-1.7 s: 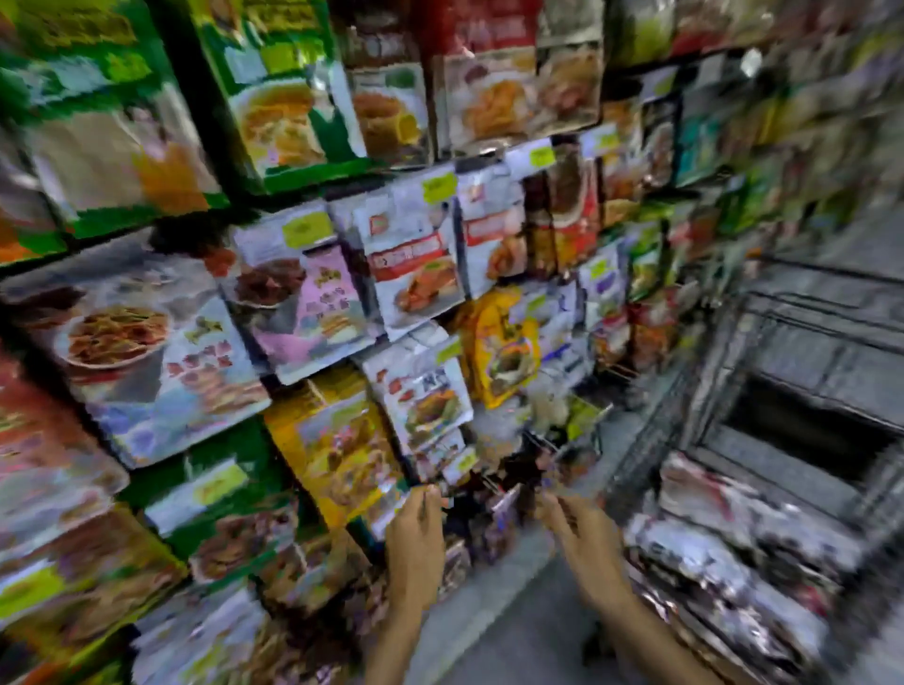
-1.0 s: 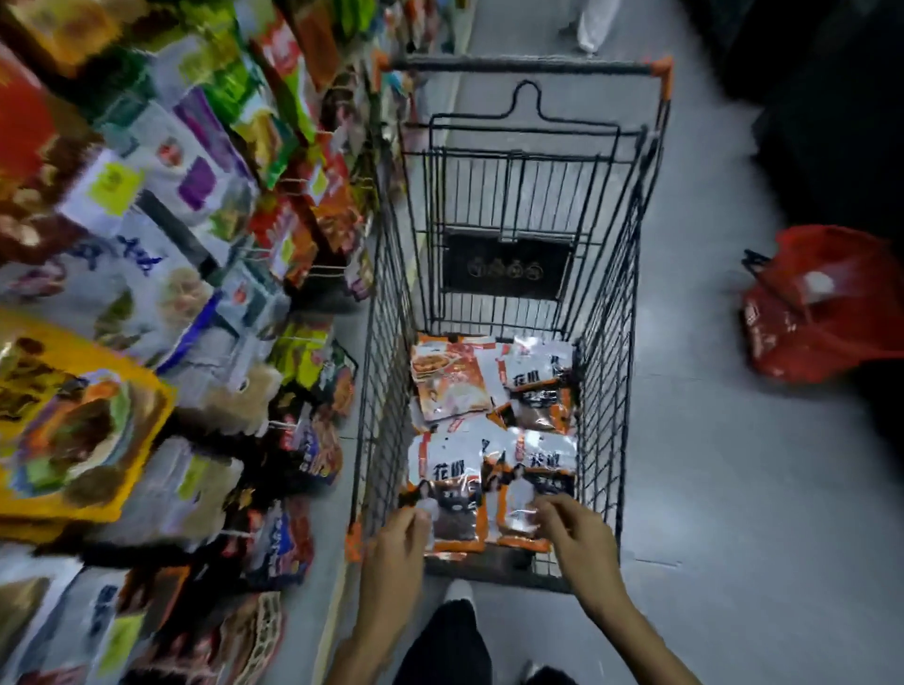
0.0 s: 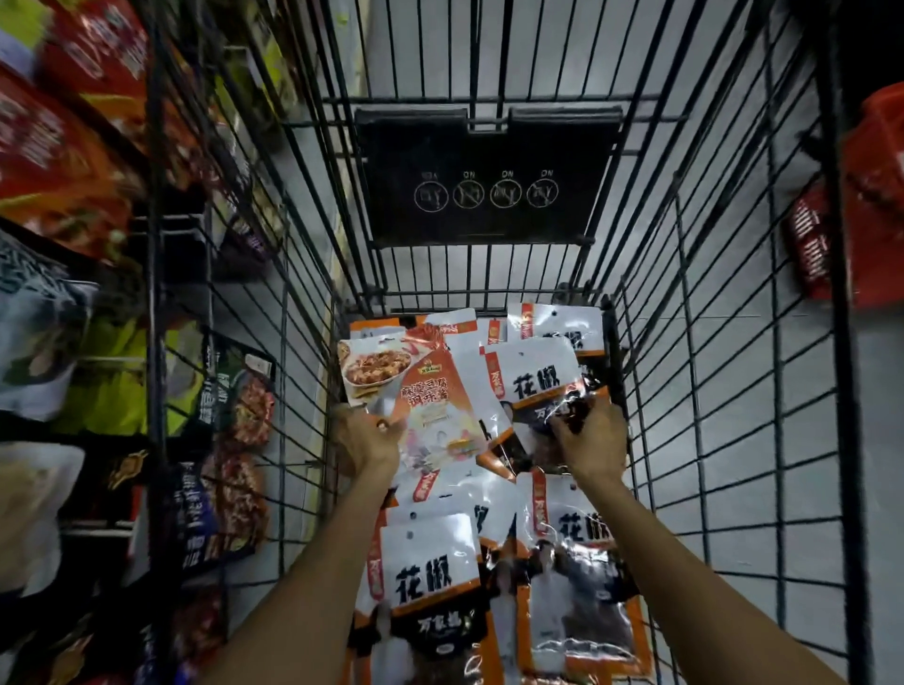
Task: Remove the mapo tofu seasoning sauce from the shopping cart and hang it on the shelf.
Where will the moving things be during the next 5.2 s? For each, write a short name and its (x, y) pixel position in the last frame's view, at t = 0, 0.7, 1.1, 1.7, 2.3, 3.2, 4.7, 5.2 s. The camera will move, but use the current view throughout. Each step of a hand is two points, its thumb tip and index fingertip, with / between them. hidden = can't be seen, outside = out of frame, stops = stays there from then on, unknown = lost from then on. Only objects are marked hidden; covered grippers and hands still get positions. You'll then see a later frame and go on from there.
orange and white mapo tofu sauce packet: (415, 401) (379, 463) (376, 468) (394, 472) (341, 474) hidden hidden hidden
orange and white mapo tofu sauce packet: hidden (416, 393) (411, 393) (526, 419) (591, 459) hidden hidden hidden
left hand: (405, 417)/(359, 419) (364, 479)/(355, 511) (365, 490)/(353, 501) (392, 471)/(374, 487) (341, 524)/(293, 583) unknown
right hand: (556, 418)/(590, 399) (446, 406)/(465, 396) (453, 407)/(451, 407) (524, 422)/(538, 432) (595, 481)/(597, 470) unknown

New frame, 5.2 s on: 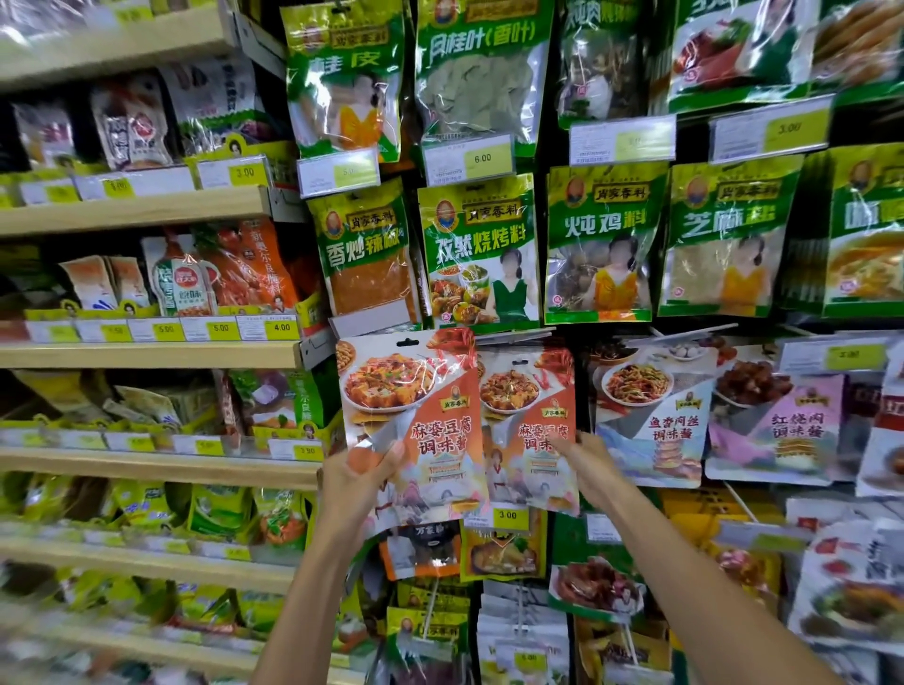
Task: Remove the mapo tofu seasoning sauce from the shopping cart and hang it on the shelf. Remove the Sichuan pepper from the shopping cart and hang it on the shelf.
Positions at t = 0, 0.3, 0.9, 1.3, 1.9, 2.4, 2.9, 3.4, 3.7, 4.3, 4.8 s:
orange and white mapo tofu sauce packet: (414, 428) (482, 442) (521, 442) (523, 443) (523, 443) (528, 431) (525, 434) (496, 428) stops
orange and white mapo tofu sauce packet: (525, 428) (562, 411) hidden hidden hidden hidden hidden hidden hidden hidden hidden
left hand: (403, 443)/(395, 469) (470, 456)/(456, 495) (446, 190)/(436, 169) (460, 174)/(448, 131) (465, 177)/(450, 133) (465, 177)/(449, 134) (462, 172)/(447, 130) (636, 400)/(635, 389) outside outside outside
right hand: (547, 439)/(551, 438) (514, 432)/(518, 425) (539, 423)/(541, 424) (540, 420)/(542, 419) (537, 431)/(542, 435) (545, 414)/(548, 417) (545, 421)/(555, 425) (791, 515)/(772, 509) outside unknown

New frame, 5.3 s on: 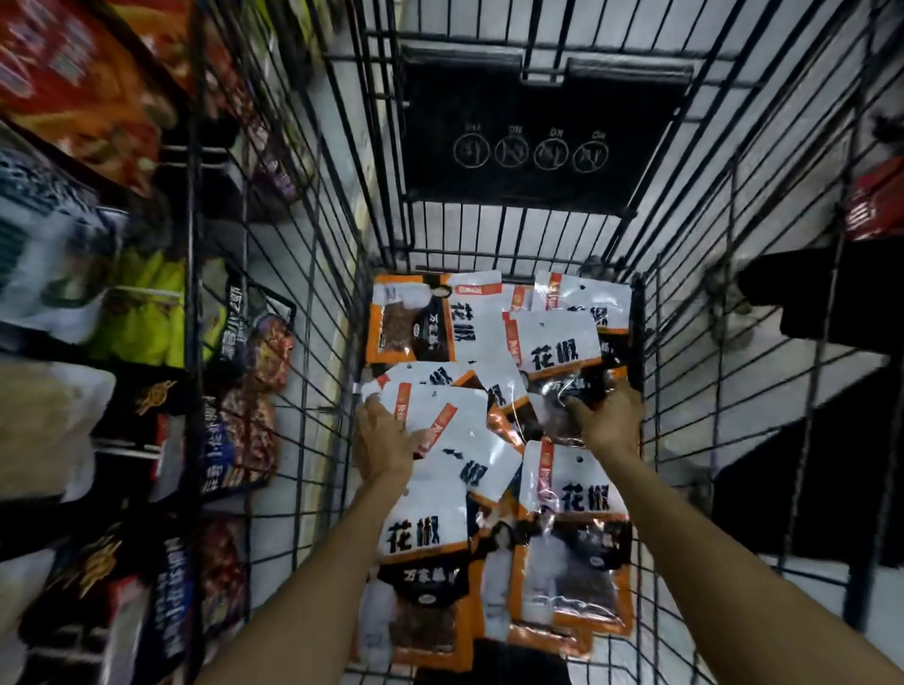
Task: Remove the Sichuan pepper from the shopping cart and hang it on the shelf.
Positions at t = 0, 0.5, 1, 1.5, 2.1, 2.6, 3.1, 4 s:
white, black and orange Sichuan pepper packet: (469, 452) (464, 429) (458, 394) (442, 337) hidden hidden hidden hidden
white, black and orange Sichuan pepper packet: (561, 373) (560, 371) (563, 378) (606, 318) hidden hidden hidden hidden
left hand: (429, 430)/(377, 396) (446, 430)/(411, 403) (444, 401)/(419, 368) (422, 317)/(391, 341) unknown
right hand: (567, 399)/(600, 383) (569, 397)/(597, 386) (562, 383)/(574, 382) (606, 329)/(621, 325) unknown

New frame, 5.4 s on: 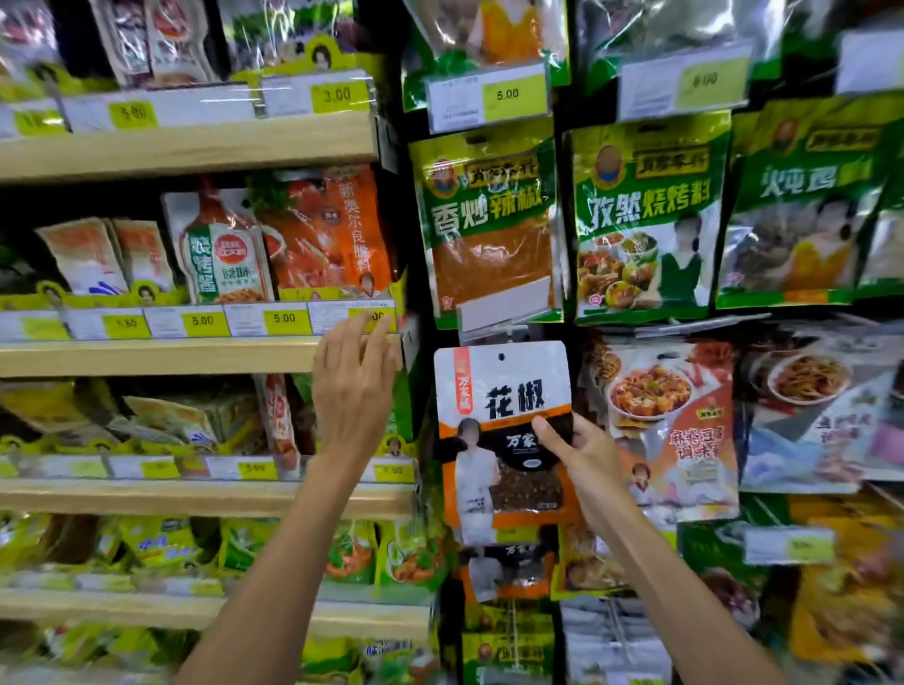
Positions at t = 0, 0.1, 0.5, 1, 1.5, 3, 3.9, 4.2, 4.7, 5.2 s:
white, black and orange Sichuan pepper packet: (508, 434) (509, 425) (513, 417) (509, 399) (515, 381) stops
left hand: (382, 340)/(377, 318) (382, 342)/(377, 321) (383, 355)/(376, 327) (386, 357)/(378, 329) (448, 396)/(445, 369) outside outside outside outside outside
right hand: (534, 418)/(529, 411) (534, 409)/(529, 405) (537, 403)/(533, 398) (525, 380)/(524, 385) (560, 427)/(573, 411) unknown

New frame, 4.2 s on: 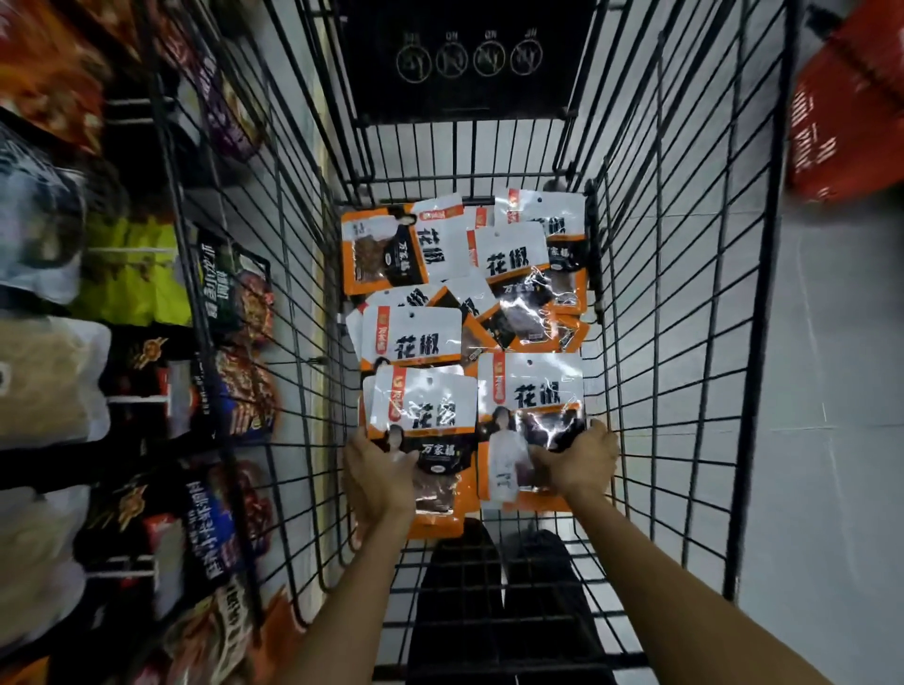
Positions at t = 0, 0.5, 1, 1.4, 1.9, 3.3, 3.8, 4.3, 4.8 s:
white, black and orange Sichuan pepper packet: (421, 442) (411, 408) outside hidden hidden hidden hidden hidden hidden
white, black and orange Sichuan pepper packet: (531, 428) (537, 422) (568, 588) hidden hidden hidden hidden hidden hidden
left hand: (418, 452)/(366, 432) (408, 433)/(392, 423) outside unknown
right hand: (533, 447)/(589, 430) (540, 441)/(557, 420) (581, 583)/(582, 533) unknown

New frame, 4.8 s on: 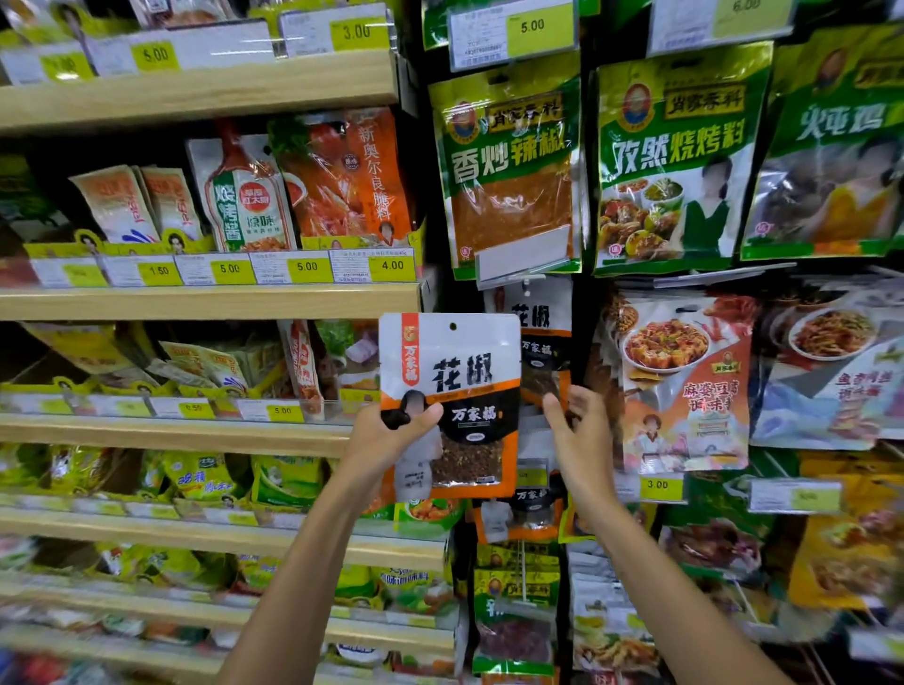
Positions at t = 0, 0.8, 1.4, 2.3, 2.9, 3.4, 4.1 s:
white, black and orange Sichuan pepper packet: (451, 405) (527, 368) (527, 347) (554, 348) hidden hidden hidden
left hand: (443, 407)/(402, 439) (402, 308)/(393, 281) (406, 305)/(395, 281) (725, 609)/(733, 635) outside outside outside
right hand: (546, 393)/(559, 385) (547, 346)/(551, 364) (538, 320)/(548, 331) outside outside outside outside

